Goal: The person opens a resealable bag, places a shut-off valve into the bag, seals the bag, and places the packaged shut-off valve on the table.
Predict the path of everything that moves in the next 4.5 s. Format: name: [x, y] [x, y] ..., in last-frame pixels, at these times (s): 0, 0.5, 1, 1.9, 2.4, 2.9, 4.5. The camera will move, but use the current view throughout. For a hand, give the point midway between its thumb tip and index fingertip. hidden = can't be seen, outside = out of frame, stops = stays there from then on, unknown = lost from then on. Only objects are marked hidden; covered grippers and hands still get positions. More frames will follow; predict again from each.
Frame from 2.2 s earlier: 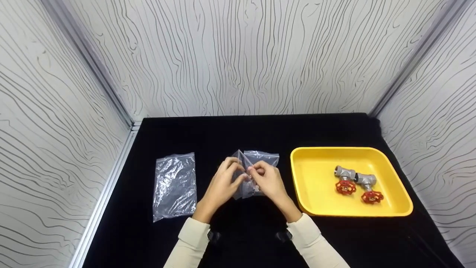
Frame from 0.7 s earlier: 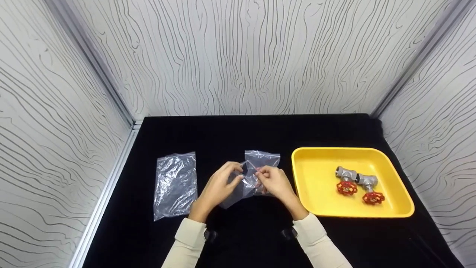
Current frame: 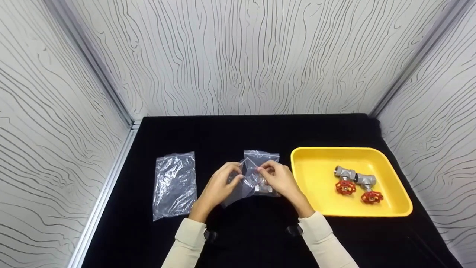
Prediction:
right hand: [264, 176] [273, 168] [288, 161] [320, 159] [335, 161] [343, 165] [342, 175]

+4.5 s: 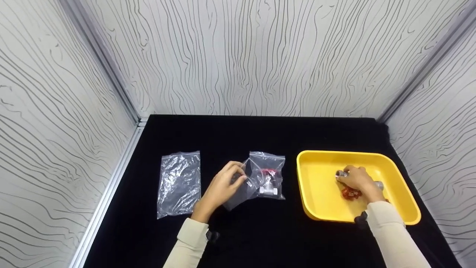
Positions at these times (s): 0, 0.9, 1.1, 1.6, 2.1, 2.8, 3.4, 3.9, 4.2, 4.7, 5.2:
metal shut-off valve with red handwheel: [350, 184] [350, 184] [350, 183] [349, 184] [348, 183] [345, 179] [341, 176] [337, 174] [334, 173] [329, 171] [320, 171]
right hand: [349, 180] [349, 187] [351, 182] [348, 189] [345, 192] [342, 182] [339, 178] [334, 176] [331, 174] [326, 172] [319, 173]

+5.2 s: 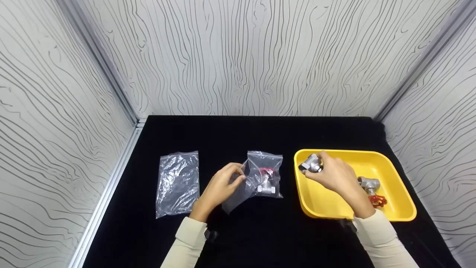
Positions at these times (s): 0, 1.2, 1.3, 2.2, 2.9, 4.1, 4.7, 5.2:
metal shut-off valve with red handwheel: [316, 168] [289, 166] [287, 166] [275, 171] [270, 176] [265, 182] [265, 184] [262, 187]
left hand: [250, 183] [251, 182] [251, 183] [253, 184] [254, 186] [257, 189] [260, 192] [260, 195]
right hand: [316, 171] [289, 173] [287, 173] [275, 178] [269, 184] [265, 189] [265, 191] [269, 198]

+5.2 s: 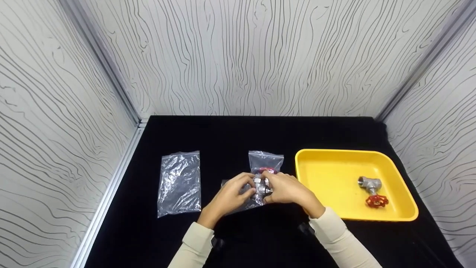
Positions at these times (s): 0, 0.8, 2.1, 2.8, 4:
clear resealable plastic bag: [239, 194] [241, 195] [244, 204] stops
metal shut-off valve with red handwheel: [263, 187] [261, 188] [257, 194] [256, 197] [254, 196]
right hand: [269, 197] [266, 197] [264, 202] [261, 203] [261, 207]

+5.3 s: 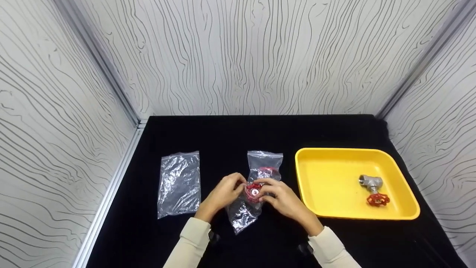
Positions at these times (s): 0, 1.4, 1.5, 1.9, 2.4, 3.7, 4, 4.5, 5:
clear resealable plastic bag: [245, 206] [246, 204] [246, 204] [248, 200] [250, 195] [255, 190] stops
left hand: [252, 191] [243, 187] [243, 186] [242, 184] [242, 185] [245, 185] [248, 184] [249, 182] [250, 180]
right hand: [264, 205] [269, 189] [270, 187] [271, 183] [273, 182] [279, 184] [281, 185] [261, 192] [261, 183]

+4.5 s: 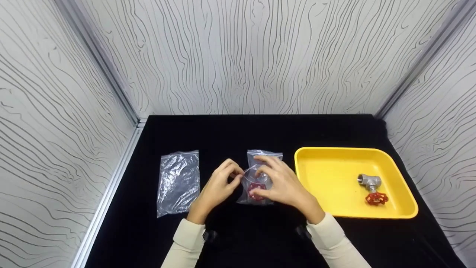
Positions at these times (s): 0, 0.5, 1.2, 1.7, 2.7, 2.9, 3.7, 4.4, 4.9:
right hand: [261, 190] [260, 182] [254, 179] [253, 180] [253, 181] [253, 181] [257, 181] stops

